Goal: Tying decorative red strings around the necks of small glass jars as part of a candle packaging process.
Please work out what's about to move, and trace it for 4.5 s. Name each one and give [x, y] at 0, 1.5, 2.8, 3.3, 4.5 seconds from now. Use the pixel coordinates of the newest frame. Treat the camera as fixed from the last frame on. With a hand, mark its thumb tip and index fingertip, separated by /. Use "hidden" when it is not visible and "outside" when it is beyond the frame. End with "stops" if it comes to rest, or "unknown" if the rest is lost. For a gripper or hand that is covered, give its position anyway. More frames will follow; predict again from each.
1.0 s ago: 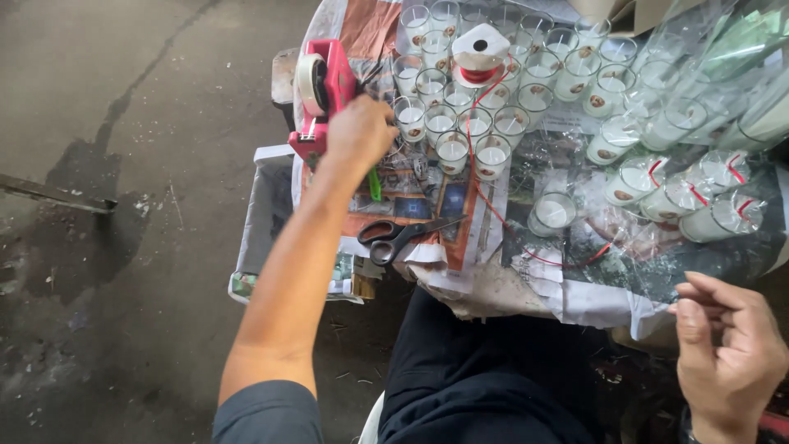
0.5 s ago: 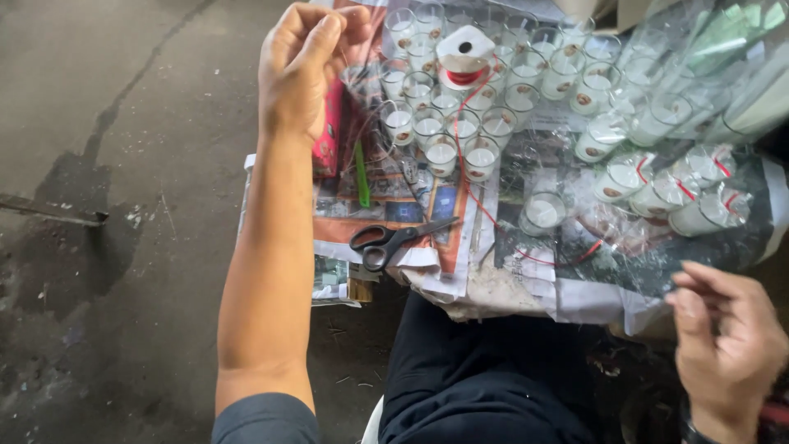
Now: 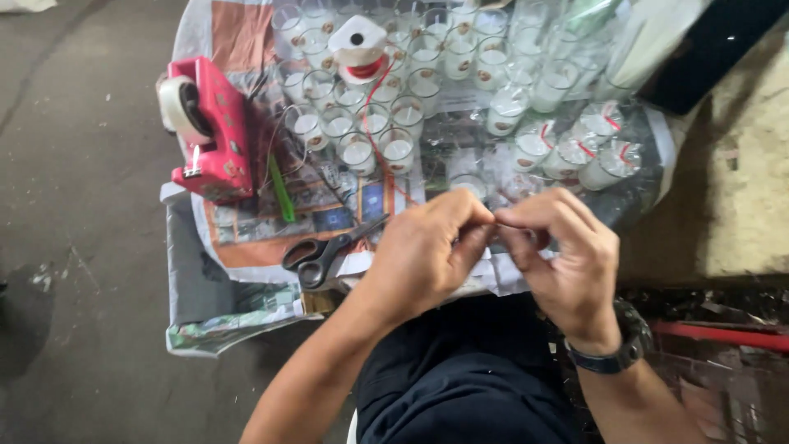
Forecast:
thin pale string: [496, 221] hidden [462, 198] [457, 203] [459, 203]
glass candle jar in clear plastic wrap: [467, 191] [459, 209] [460, 215] [462, 220] [457, 221]
left hand: [492, 228]/[483, 235] [417, 207]/[420, 179] [455, 207]/[450, 204] [455, 208]/[452, 206] [447, 215]/[449, 207]
right hand: [495, 226]/[502, 223] [461, 240]/[467, 161] [470, 210]/[467, 188] [470, 207]/[461, 191] [465, 212]/[456, 207]

